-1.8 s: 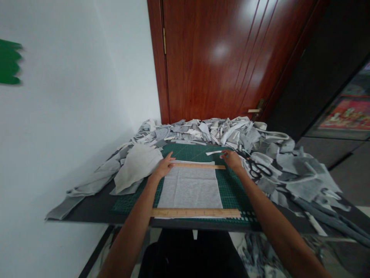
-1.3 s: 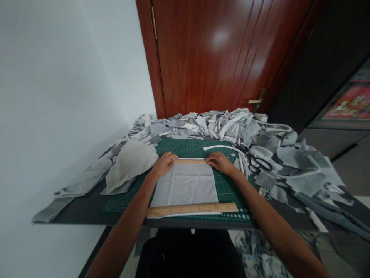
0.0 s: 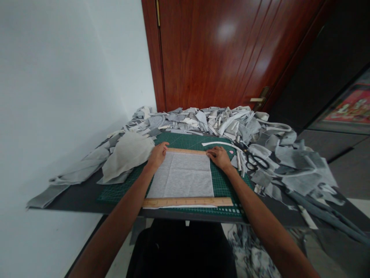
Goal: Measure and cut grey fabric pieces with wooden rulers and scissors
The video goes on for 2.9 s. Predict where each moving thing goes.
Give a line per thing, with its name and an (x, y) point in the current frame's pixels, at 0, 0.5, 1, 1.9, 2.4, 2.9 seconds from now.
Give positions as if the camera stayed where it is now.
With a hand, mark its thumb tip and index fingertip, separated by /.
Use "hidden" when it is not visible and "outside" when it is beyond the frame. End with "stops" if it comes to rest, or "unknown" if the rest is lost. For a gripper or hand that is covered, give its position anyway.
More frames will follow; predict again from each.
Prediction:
black scissors: (248, 155) (248, 155) (248, 155) (247, 153) (249, 159) (264, 151)
left hand: (163, 152)/(170, 145) (163, 153)/(172, 147) (172, 154)/(178, 152) (179, 156)/(183, 145) stops
right hand: (208, 154)/(206, 153) (209, 153)/(205, 152) (209, 152)/(205, 151) (249, 158)/(249, 155) (249, 165)/(253, 163) (270, 159)/(277, 156)

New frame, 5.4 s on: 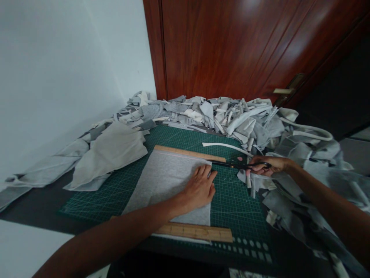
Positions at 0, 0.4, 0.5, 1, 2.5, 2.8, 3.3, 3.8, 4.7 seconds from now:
left hand: (212, 185)/(218, 175) (213, 185)/(217, 175) (213, 185)/(217, 175) (214, 185)/(217, 175) (214, 186)/(216, 174) (214, 186)/(216, 175) (214, 186)/(216, 175) (213, 185)/(212, 177) (213, 184)/(209, 179)
right hand: (253, 170)/(250, 174) (251, 169)/(251, 173) (252, 168)/(251, 172) (251, 166)/(249, 173) (242, 167)/(245, 173) stops

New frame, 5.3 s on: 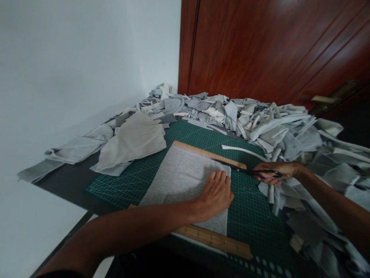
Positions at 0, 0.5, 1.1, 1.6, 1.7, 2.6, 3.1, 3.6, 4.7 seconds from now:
black scissors: (249, 171) (247, 170) (247, 171) (246, 172) (245, 172) (241, 169) (237, 168) (238, 170) (235, 168)
right hand: (261, 176)/(260, 179) (259, 175)/(260, 179) (258, 174)/(259, 180) (257, 176)/(259, 181) (257, 176)/(259, 181) (253, 174)/(253, 177) (249, 174)/(250, 177) (249, 178)/(252, 180) (246, 172)/(248, 177)

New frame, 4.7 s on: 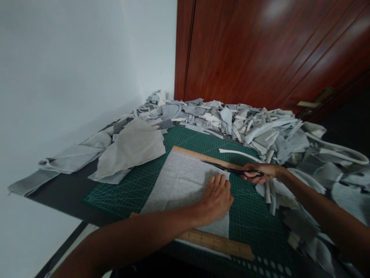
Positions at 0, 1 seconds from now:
right hand: (244, 174)/(246, 179) (237, 171)/(238, 175)

